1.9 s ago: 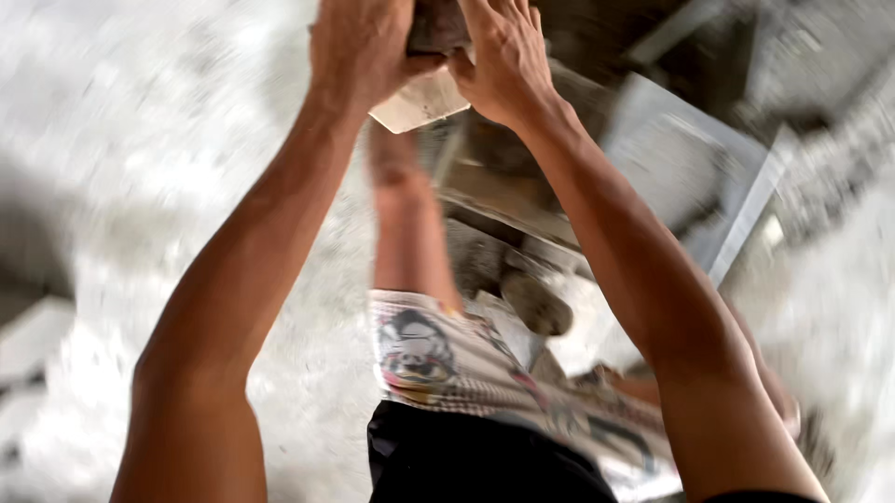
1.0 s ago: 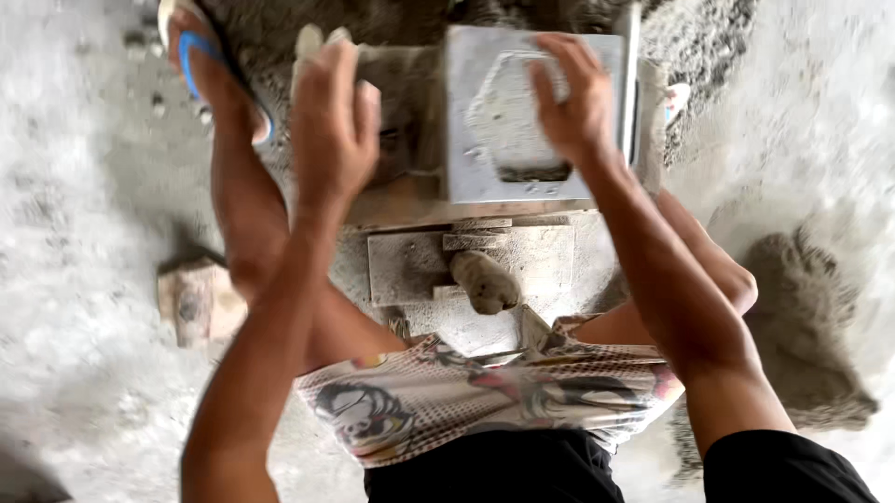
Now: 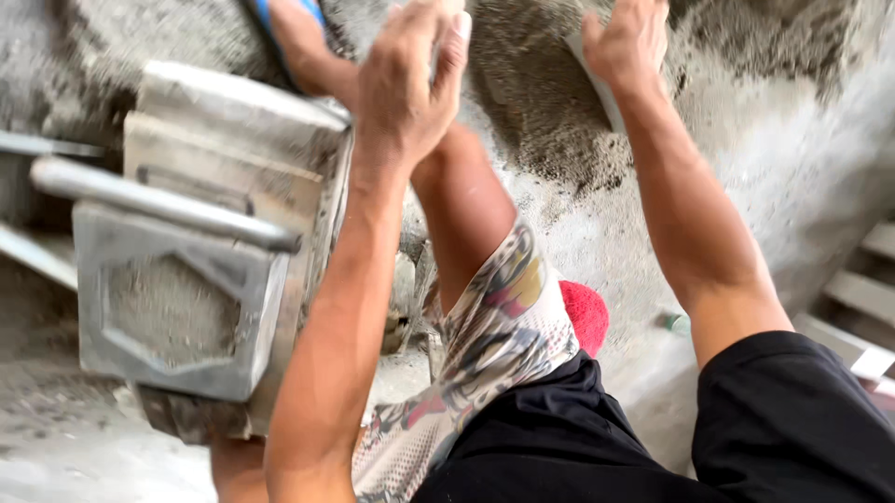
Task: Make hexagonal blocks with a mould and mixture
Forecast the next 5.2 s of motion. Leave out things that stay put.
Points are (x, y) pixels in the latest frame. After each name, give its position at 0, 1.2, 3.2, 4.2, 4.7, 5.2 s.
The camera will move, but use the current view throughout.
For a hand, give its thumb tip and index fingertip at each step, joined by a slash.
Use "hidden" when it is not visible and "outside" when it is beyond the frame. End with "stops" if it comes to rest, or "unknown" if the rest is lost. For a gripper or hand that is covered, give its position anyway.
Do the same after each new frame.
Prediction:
flat rectangular metal trowel: (598, 84) (608, 152) (535, 180) (132, 242) (34, 293) (75, 352)
left hand: (449, 27)/(445, 34) (554, 5)/outside outside (53, 421)/(9, 408) (101, 425)/(68, 407) (119, 489)/(80, 485)
right hand: (593, 22)/outside (590, 161)/(596, 158) (524, 195)/(520, 190) (216, 233)/(228, 171) (3, 207)/(8, 225) unknown

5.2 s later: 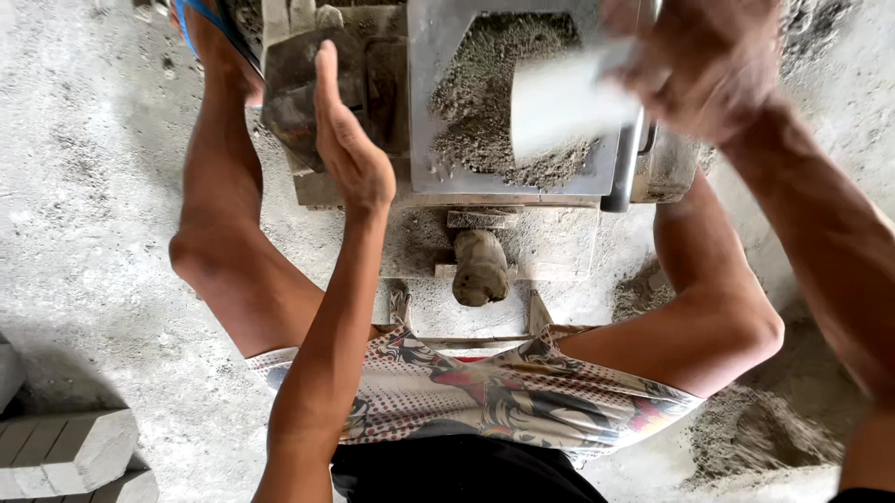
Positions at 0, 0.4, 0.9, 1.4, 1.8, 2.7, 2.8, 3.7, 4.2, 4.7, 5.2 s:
flat rectangular metal trowel: (528, 41) (485, 86) (595, 5) (581, 113) (500, 123) (498, 105) (453, 116) (643, 106) (579, 100) (693, 22) (859, 430)
left hand: (336, 111)/(323, 56) (368, 88)/(358, 36) (460, 57)/(454, 0) (443, 65)/(445, 11) (384, 69)/(377, 8) (371, 49)/outside (352, 54)/outside (456, 56)/(458, 3) (494, 81)/(467, 25) (646, 33)/outside outside

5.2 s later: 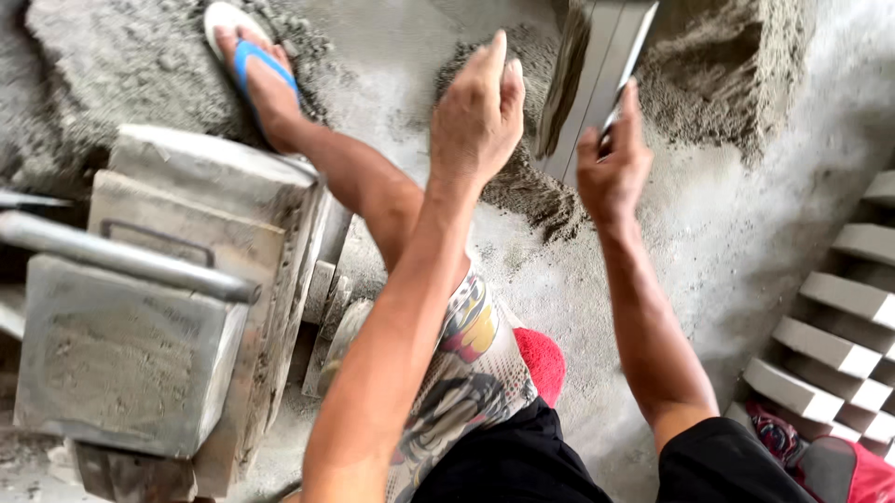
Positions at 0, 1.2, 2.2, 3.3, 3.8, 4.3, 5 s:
flat rectangular metal trowel: (594, 87) hidden (525, 170) stops
dark hexagonal press lid with handle: (129, 472) (141, 458) (92, 384) (126, 363) (80, 393) stops
steel pipe: (129, 257) (129, 257) (130, 252) (174, 275) (149, 399) outside (150, 403)
left hand: (506, 59)/(496, 23) (161, 437)/(111, 449) (126, 380)/(78, 373) (143, 341)/(68, 317) (135, 398)/(58, 426) (148, 381)/(63, 415) (144, 388)/(74, 410)
right hand: (592, 124)/(614, 86) (69, 478)/(53, 475) (169, 243)/(180, 217) (178, 268)/(184, 228) (101, 424)/(167, 389) (53, 444)/outside (101, 418)/(159, 400)

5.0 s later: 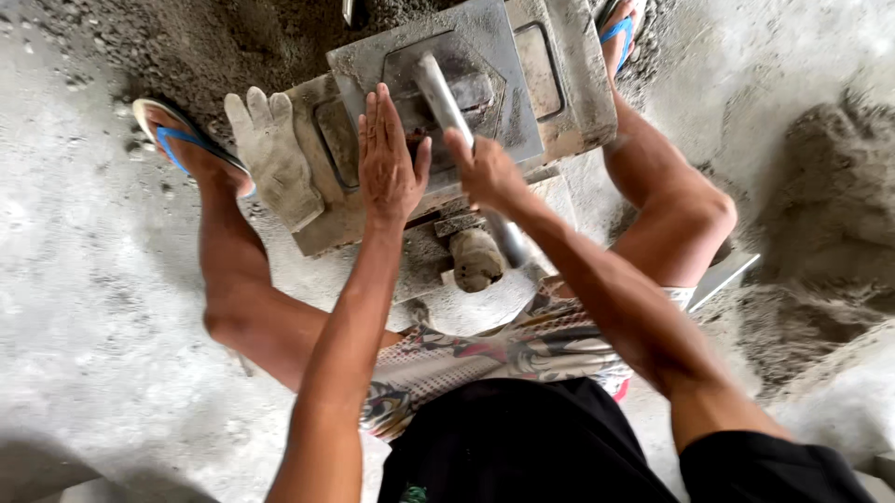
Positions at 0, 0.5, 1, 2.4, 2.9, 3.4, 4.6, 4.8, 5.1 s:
square metal mould with hexagonal cavity: (436, 95) (436, 95) (436, 95) (436, 95) (434, 91) (489, 230) (472, 246) stops
dark hexagonal press lid with handle: (445, 91) (445, 91) (445, 91) (445, 91) (433, 80) (486, 235) (491, 279) stops
steel pipe: (470, 156) (471, 163) (494, 208) (564, 61) (581, 112) stops
left hand: (428, 139)/(383, 99) (429, 141)/(383, 101) (429, 142)/(385, 103) (302, 110)/(319, 136) (320, 141)/(318, 140) (382, 204)/(383, 212) (498, 313)/(488, 268) (492, 306)/(486, 268) (495, 303)/(488, 272)
right hand: (452, 131)/(456, 159) (463, 150)/(465, 165) (486, 192)/(482, 214) (548, 34)/(543, 13) outside/(510, 19) (572, 204)/(536, 212) (512, 309)/(496, 278) stops

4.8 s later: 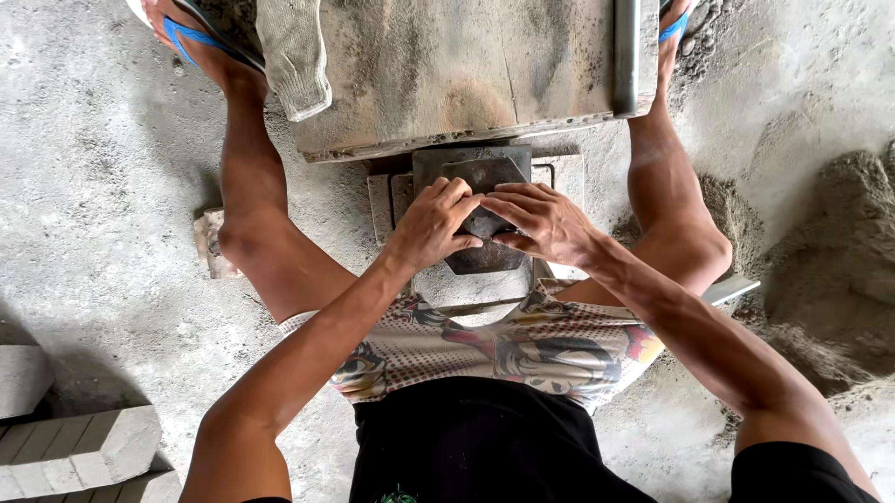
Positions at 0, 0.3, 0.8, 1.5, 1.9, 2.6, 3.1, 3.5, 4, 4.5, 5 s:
dark hexagonal press lid with handle: (484, 217) (482, 215) (341, 66) (310, 42) stops
fresh hexagonal concrete block: hidden hidden (483, 215) (483, 215) (485, 219) outside hidden hidden hidden outside (28, 378)
left hand: (476, 244)/(479, 200) (479, 241)/(480, 206) (356, 95)/(340, 55) (411, 146)/(389, 166) (405, 190)/(427, 208) outside unknown
right hand: (496, 241)/(484, 206) (495, 240)/(485, 207) (357, 79)/(322, 41) (492, 105)/(487, 101) (564, 171)/(539, 170) outside unknown

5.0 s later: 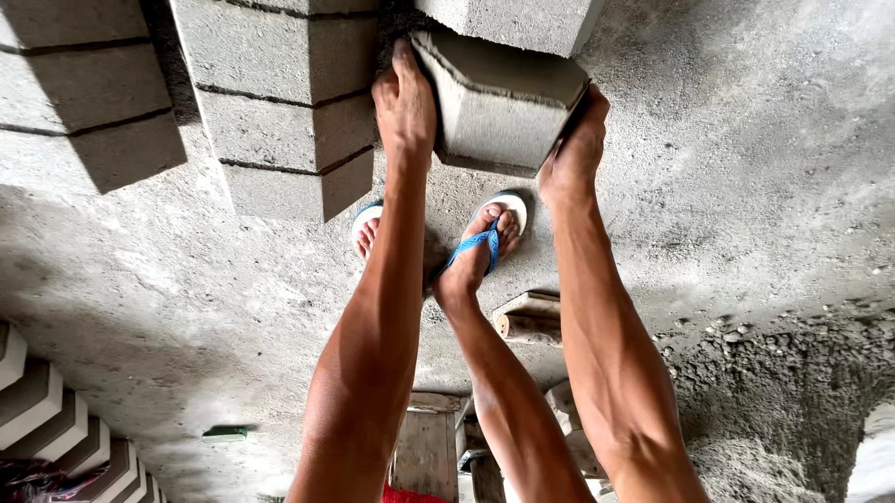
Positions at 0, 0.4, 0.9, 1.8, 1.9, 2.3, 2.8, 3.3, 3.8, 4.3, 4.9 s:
fresh hexagonal concrete block: (499, 105) (499, 91) (500, 91) (503, 84) (506, 86) (494, 85) (494, 85) (494, 85) (494, 85) hidden hidden
dark flat hexagonal base plate: (487, 165) (487, 144) (489, 144) (489, 140) (490, 142) (486, 141) (494, 178) (535, 236) (615, 482) outside outside
left hand: (403, 64)/(396, 34) (395, 29)/(424, 65) (396, 31)/(424, 63) (396, 21)/(425, 62) (395, 19)/(421, 53) (385, 77)/(394, 92) (421, 153)/(437, 156) (447, 157)/(447, 160) outside/(736, 455) outside outside
right hand: (590, 92)/(551, 71) (595, 72)/(573, 97) (586, 72)/(569, 90) (581, 73)/(562, 76) (588, 71)/(563, 75) (552, 125)/(549, 93) (550, 168)/(530, 163) (580, 240)/(583, 216) outside/(679, 463) outside outside

